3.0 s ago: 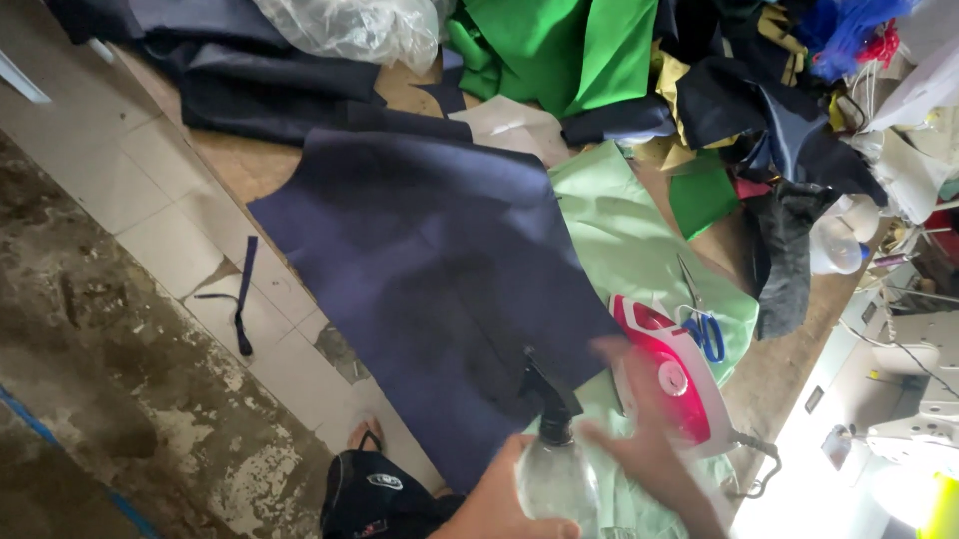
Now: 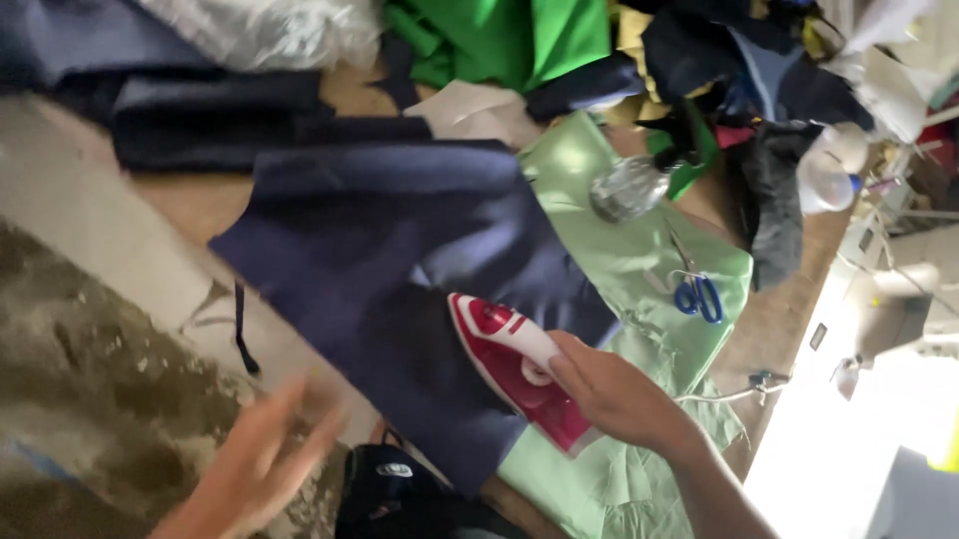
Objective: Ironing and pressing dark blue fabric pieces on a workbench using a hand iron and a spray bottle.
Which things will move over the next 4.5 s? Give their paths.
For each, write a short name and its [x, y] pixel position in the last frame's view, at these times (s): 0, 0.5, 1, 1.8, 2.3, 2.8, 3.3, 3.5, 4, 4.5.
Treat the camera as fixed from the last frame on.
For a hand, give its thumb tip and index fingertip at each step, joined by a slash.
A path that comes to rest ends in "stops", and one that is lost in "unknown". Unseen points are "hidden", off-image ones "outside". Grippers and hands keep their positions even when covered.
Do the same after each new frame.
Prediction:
pink and white iron: [521, 367] [517, 368] [521, 378] [571, 425] [528, 377] [495, 352] [496, 391] [512, 423] [585, 451] [536, 329]
right hand: [550, 353]/[537, 358] [539, 351]/[548, 351] [515, 337]/[510, 310] [576, 392]/[571, 364] [527, 348]/[522, 323] [490, 318]/[489, 293] [496, 370]/[496, 346] [513, 411]/[504, 383] [598, 422]/[578, 394] [536, 289]/[536, 276]

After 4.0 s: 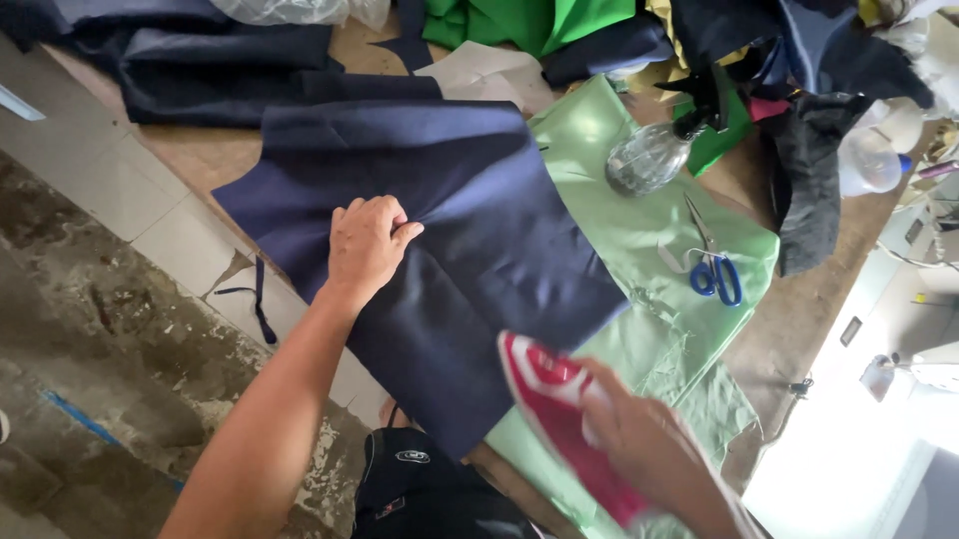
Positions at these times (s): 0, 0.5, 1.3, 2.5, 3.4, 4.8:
pink and white iron: [572, 422] [529, 295] [658, 395] [635, 381] [530, 284] [658, 410]
left hand: [417, 227]/[395, 232] [418, 231]/[399, 218] [542, 427]/[548, 347] [533, 438]/[530, 372] [494, 426]/[486, 380] [559, 304]/[569, 293]
right hand: [588, 393]/[572, 365] [529, 252]/[533, 241] [679, 362]/[657, 342] [648, 334]/[643, 317] [527, 239]/[530, 235] [674, 379]/[667, 367]

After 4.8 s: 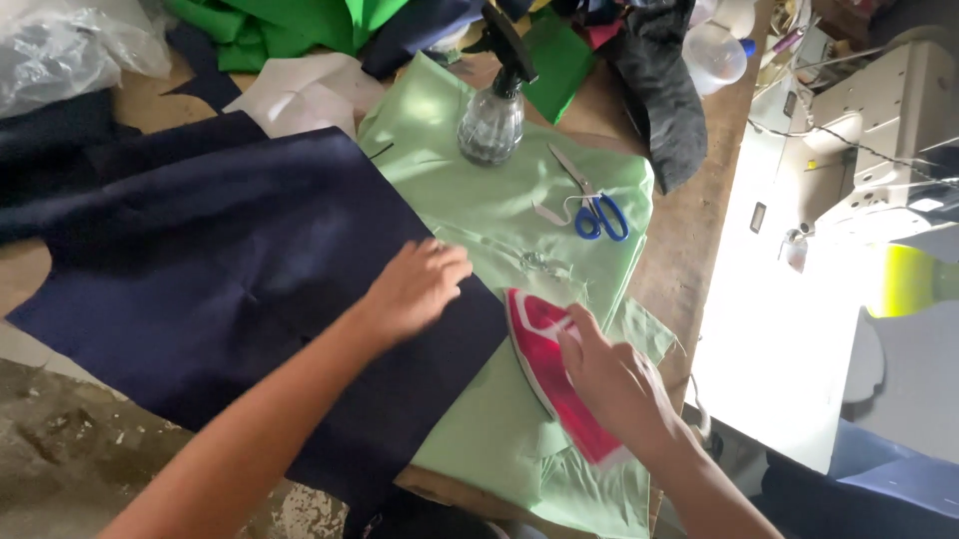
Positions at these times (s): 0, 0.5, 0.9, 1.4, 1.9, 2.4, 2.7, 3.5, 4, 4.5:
pink and white iron: [562, 371] [605, 426] [495, 370] [433, 337] [390, 323] [360, 394] [427, 446] [329, 385] [321, 347] [388, 368]
dark blue fabric panel: [277, 292] [302, 287] [320, 289] [307, 283] [307, 283] [307, 283] [309, 279] [260, 287] stops
left hand: [454, 296]/[460, 281] [459, 215]/[455, 218] [378, 242]/[371, 244] [321, 282]/[296, 244] [305, 269]/[233, 225] [313, 266]/[238, 222] [337, 286]/[291, 246] [160, 412]/[123, 371] [182, 506]/[138, 458] [319, 495]/[266, 445]
right hand: [565, 338]/[563, 325] [625, 397]/[611, 374] [490, 339]/[488, 314] [408, 302]/[414, 280] [379, 292]/[376, 276] [342, 364]/[350, 344] [427, 442]/[413, 406] [325, 390]/[328, 367] [279, 305]/[303, 291] [366, 330]/[384, 314]

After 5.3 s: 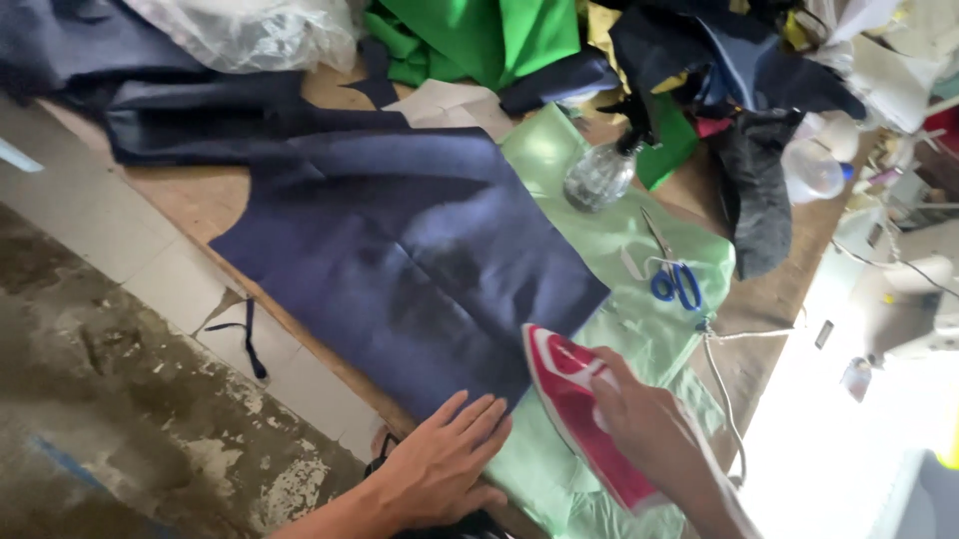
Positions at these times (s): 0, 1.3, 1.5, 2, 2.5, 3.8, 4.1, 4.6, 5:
pink and white iron: [590, 413] [497, 308] [505, 307] [502, 294] [527, 296] [456, 313] [439, 325] [426, 373] [459, 365]
left hand: [507, 497]/[507, 421] [434, 315]/[424, 265] [433, 316]/[425, 265] [434, 316]/[425, 266] [435, 316]/[427, 266] [331, 408]/[313, 357] [301, 442]/[294, 400] [284, 425]/[283, 389] [349, 391]/[357, 362]
right hand: [599, 376]/[587, 361] [488, 262]/[498, 259] [496, 259]/[506, 257] [496, 244]/[504, 247] [525, 244]/[531, 242] [445, 269]/[456, 261] [425, 281]/[436, 266] [415, 339]/[427, 329] [457, 323]/[468, 320]

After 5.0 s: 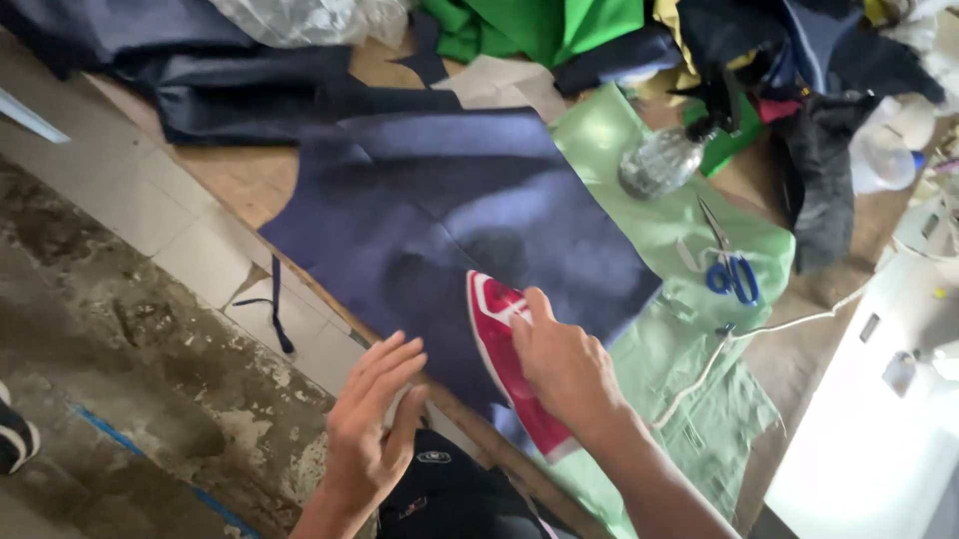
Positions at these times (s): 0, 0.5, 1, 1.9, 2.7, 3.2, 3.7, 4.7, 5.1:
pink and white iron: [521, 362] [618, 451] [741, 487] [561, 391] [601, 420] [537, 372] [547, 394] [856, 369] [848, 409]
dark blue fabric panel: [458, 252] [472, 253] [514, 311] [514, 312] [514, 312] [514, 312] [514, 312] [494, 309] [488, 302]
left hand: [420, 389]/[427, 360] [561, 377]/[559, 310] [625, 448]/[619, 378] [430, 298]/[413, 251] [418, 294]/[414, 245] [417, 296]/[411, 245] [412, 293]/[405, 241] [316, 185]/[298, 191] [306, 186]/[221, 151]
right hand: [521, 320]/[528, 316] [618, 417]/[621, 394] [773, 452]/[743, 430] [559, 362]/[551, 342] [599, 385]/[595, 362] [527, 335]/[532, 324] [539, 384]/[536, 373] [843, 383]/[862, 401] [813, 431]/[812, 447]

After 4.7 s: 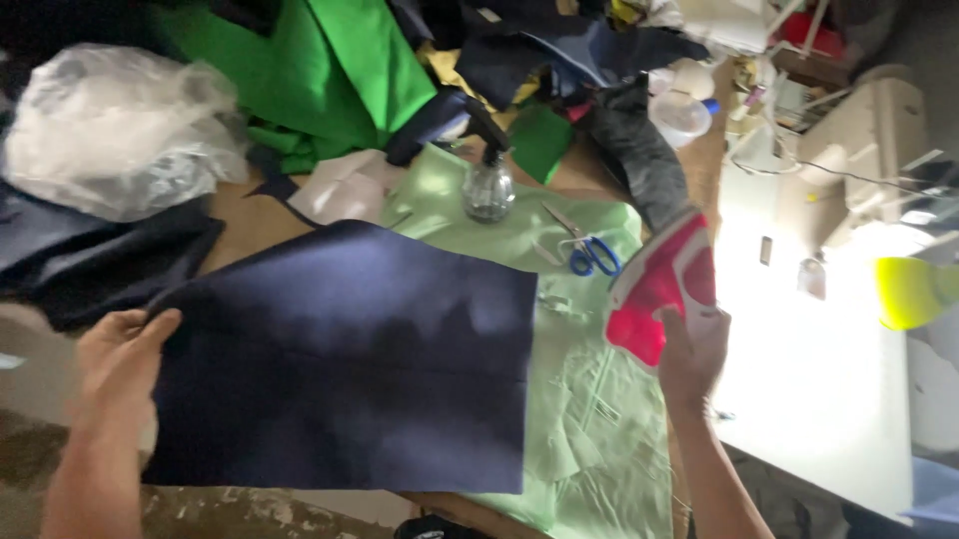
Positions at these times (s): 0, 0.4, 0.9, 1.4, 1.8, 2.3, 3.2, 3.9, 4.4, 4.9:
pink and white iron: [662, 292] [675, 328] [666, 345] stops
dark blue fabric panel: [345, 359] [323, 355] [336, 355] [284, 358] [271, 372] [322, 439] [364, 405] [266, 207] [306, 365] [323, 367]
left hand: [173, 312]/[158, 323] [154, 316]/[69, 315] [165, 315]/[137, 315] [138, 303]/[110, 294] [125, 315]/[92, 297] [184, 352]/[143, 320] [315, 291]/[310, 278] [11, 98]/[6, 116] [450, 479]/[440, 475] [391, 382]/[390, 327]
right hand: [667, 307]/[690, 316] [669, 359]/[675, 373] [576, 407]/[592, 385] [483, 353]/[509, 346] [477, 367]/[489, 376] [552, 500]/[571, 473] [548, 399]/[562, 369] [671, 236]/[694, 223] [514, 323]/[527, 301] [507, 460]/[521, 429]

